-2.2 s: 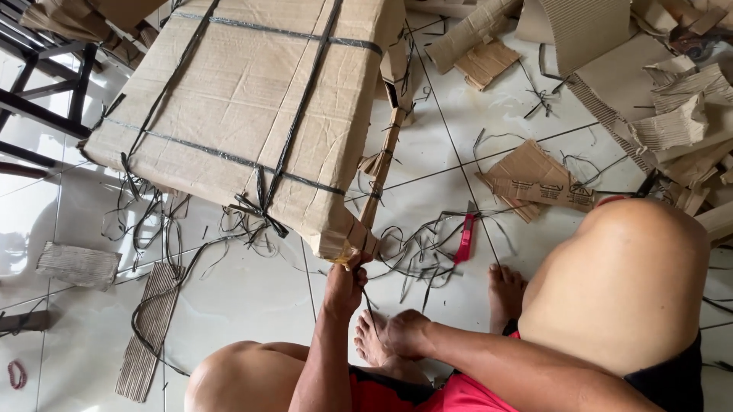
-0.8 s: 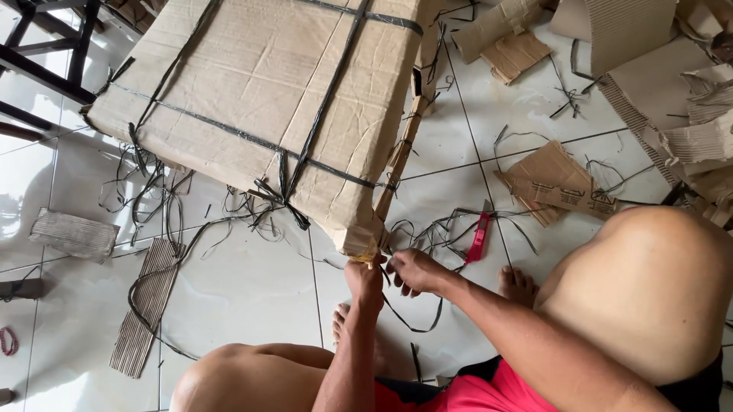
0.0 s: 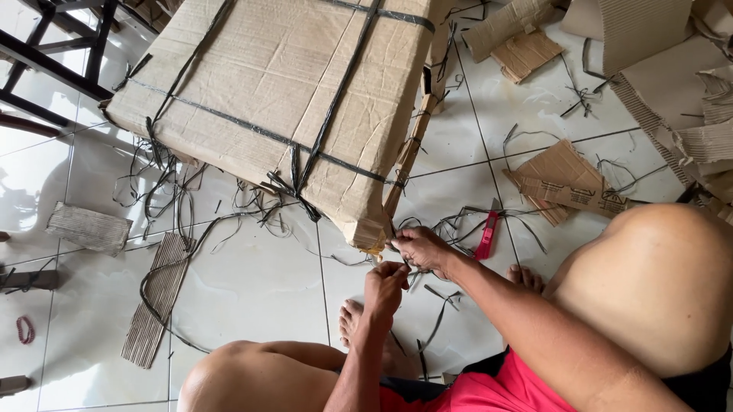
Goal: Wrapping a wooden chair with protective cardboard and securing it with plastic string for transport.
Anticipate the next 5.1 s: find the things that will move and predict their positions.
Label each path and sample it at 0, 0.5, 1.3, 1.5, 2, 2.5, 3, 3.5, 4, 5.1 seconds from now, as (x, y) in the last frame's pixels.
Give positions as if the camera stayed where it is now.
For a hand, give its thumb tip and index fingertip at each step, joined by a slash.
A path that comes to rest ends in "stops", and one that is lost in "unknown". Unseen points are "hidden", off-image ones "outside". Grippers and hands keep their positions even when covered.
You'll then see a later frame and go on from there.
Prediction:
length of black plastic string: (410, 272) (389, 271) (390, 265) (392, 266) (389, 265) (398, 269) (392, 256) (392, 251) (391, 261) (389, 291)
left hand: (405, 268)/(409, 270) (373, 253)/(380, 252) (382, 253)/(387, 254) (383, 250)/(388, 253) (380, 249)/(384, 257) (393, 257)/(398, 267) (388, 257)/(386, 258) (393, 257)/(388, 265) (399, 254)/(394, 262) (349, 231)/(353, 238)
right hand: (392, 241)/(396, 249) (387, 247)/(392, 254) (391, 251)/(394, 257) (395, 262)/(395, 266) (393, 239)/(391, 244) (392, 246)/(396, 250) (399, 249)/(399, 244) (396, 237)/(393, 229) (391, 243)/(391, 249) (398, 218)/(396, 229)

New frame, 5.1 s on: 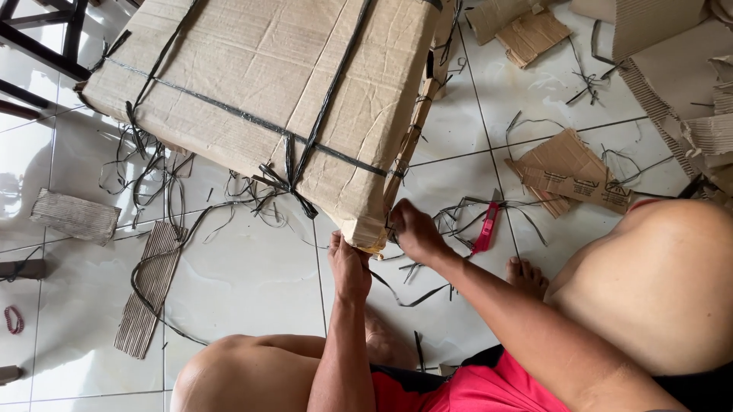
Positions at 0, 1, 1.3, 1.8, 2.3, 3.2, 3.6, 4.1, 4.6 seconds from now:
length of black plastic string: (387, 286) (383, 266) (394, 268) (399, 276) (395, 262) (395, 274) (392, 278) (395, 268) (397, 272)
left hand: (346, 225)/(350, 232) (371, 235)/(363, 229) (380, 243)/(383, 244) (387, 244)/(386, 239) (379, 241)/(379, 244) (383, 251)/(381, 245) (388, 252)/(389, 252) (373, 250)/(376, 256) (376, 251)/(378, 257)
right hand: (397, 211)/(394, 223) (393, 233)/(400, 247) (393, 236)/(397, 256) (393, 251)/(389, 254) (387, 252)/(391, 257) (392, 242)/(389, 241) (391, 238)/(389, 237) (396, 216)/(390, 221) (389, 233)/(388, 228)

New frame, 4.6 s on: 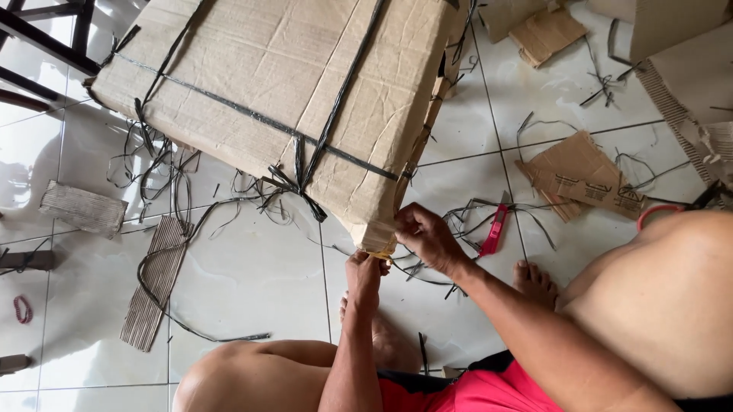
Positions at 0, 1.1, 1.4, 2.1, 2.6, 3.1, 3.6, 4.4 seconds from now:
red utility knife: (496, 227) (496, 227) (496, 227) (496, 227) (494, 218) (488, 214) (466, 242) (412, 245)
length of black plastic string: (403, 268) (407, 264) (401, 256) (408, 258) (413, 278) (401, 281) (386, 251) (391, 298)
left hand: (382, 246)/(385, 252) (361, 231)/(361, 222) (356, 229)/(361, 223) (377, 237)/(373, 231) (389, 244)/(389, 252) (382, 249)/(380, 249) (364, 245)/(365, 238) (376, 242)/(367, 236)
right hand: (396, 229)/(395, 223) (392, 219)/(394, 238) (397, 212)/(402, 234) (420, 203)/(413, 203) (494, 221)/(508, 218) (487, 226)/(486, 213) (468, 250)/(471, 253) (415, 252)/(414, 255)

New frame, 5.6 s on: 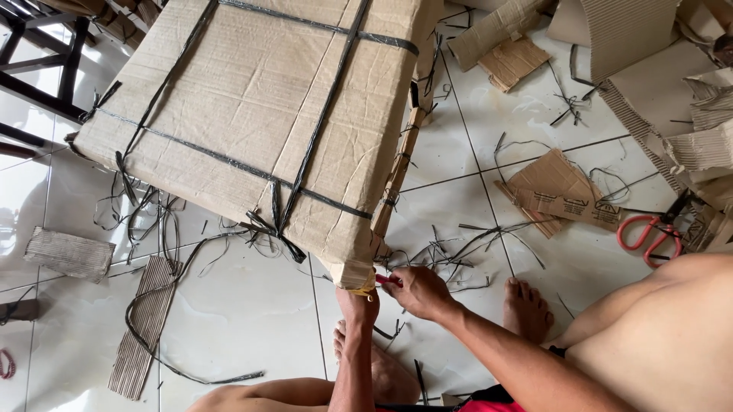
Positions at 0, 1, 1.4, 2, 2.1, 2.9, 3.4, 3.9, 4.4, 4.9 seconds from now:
cardboard-wrapped wooden chair: (263, 112) (263, 112) (263, 112) (263, 112) (263, 112) (270, 124) (260, 128) (246, 123) (262, 119) (257, 115)
red utility knife: (389, 280) (459, 256) (481, 277) stops
length of black plastic string: (384, 332) (381, 290) (410, 270) (473, 193) (513, 132) (417, 180) (414, 190) (466, 139) (488, 149) (476, 151)
left hand: (370, 277)/(370, 280) (384, 294)/(378, 297) (417, 257)/(433, 279) (452, 318)/(421, 274) (435, 354)/(437, 329) (273, 260)/(290, 250) (318, 266)/(306, 245) (277, 265)/(280, 261) (237, 228)/(263, 220) (268, 245)/(275, 243)
right hand: (387, 285)/(390, 286) (468, 264)/(471, 259) (411, 263)/(408, 284) (485, 196)/(477, 204) (507, 161)/(508, 184) (400, 187)/(404, 209) (389, 189)/(405, 214) (458, 148)/(443, 158) (491, 147)/(471, 164) (480, 154)/(465, 167)

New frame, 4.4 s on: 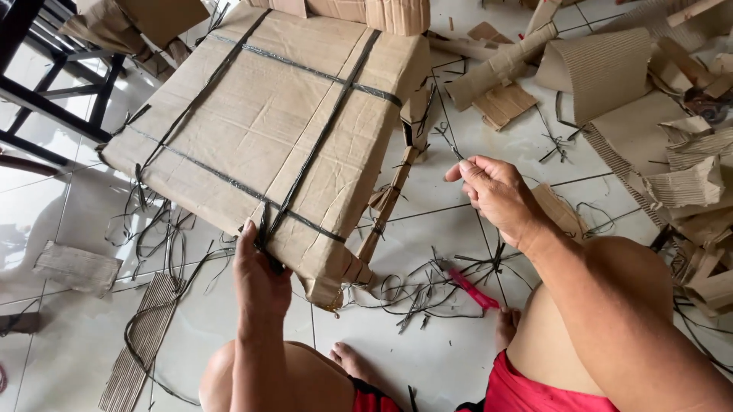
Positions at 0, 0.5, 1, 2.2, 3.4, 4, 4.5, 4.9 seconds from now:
cardboard-wrapped wooden chair: (273, 135) (269, 131) (265, 132) (265, 132) (234, 187) (273, 162) (278, 151) (352, 115)
length of black plastic string: (462, 162) (453, 165) (460, 191) (482, 181) (417, 247) (445, 208) (429, 209) (561, 163)
left hand: (246, 225)/(269, 221) (272, 243)/(278, 243) (379, 290)/(359, 259) (282, 252)/(234, 250) (307, 297)/(295, 257) (295, 273)/(321, 254) (373, 270)/(376, 255) (501, 224)/(500, 208)
right hand: (464, 161)/(448, 175) (456, 167)/(444, 178) (462, 168)/(447, 176) (482, 159)/(470, 165) (393, 175)/(389, 191) (435, 177)/(423, 189) (434, 216)/(432, 231) (526, 179)/(550, 150)

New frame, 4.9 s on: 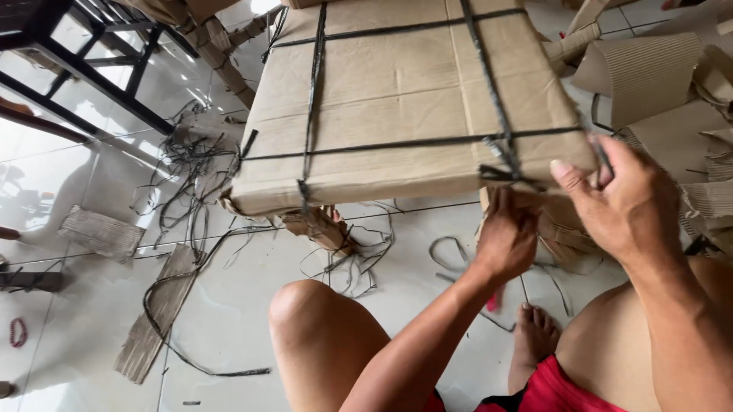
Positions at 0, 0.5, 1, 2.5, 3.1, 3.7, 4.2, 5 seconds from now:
cardboard-wrapped wooden chair: (401, 97) (416, 108) (437, 91) (435, 129) stops
length of black plastic string: (600, 160) (631, 160) (689, 139) (419, 246) (417, 249) (415, 251) (383, 277) (384, 293)
left hand: (531, 216)/(532, 202) (363, 248)/(342, 260) (357, 259)/(356, 246) (336, 262)/(341, 264) (338, 272)/(343, 273) (350, 283)/(358, 286) (376, 272)/(385, 277) (381, 277)/(383, 284)
right hand: (562, 172)/(590, 147) (586, 183)/(635, 146) (645, 149)/(681, 127) (416, 230)/(416, 239) (405, 244)/(411, 248) (423, 249)/(430, 260) (393, 297)/(388, 292) (376, 297)/(374, 312)

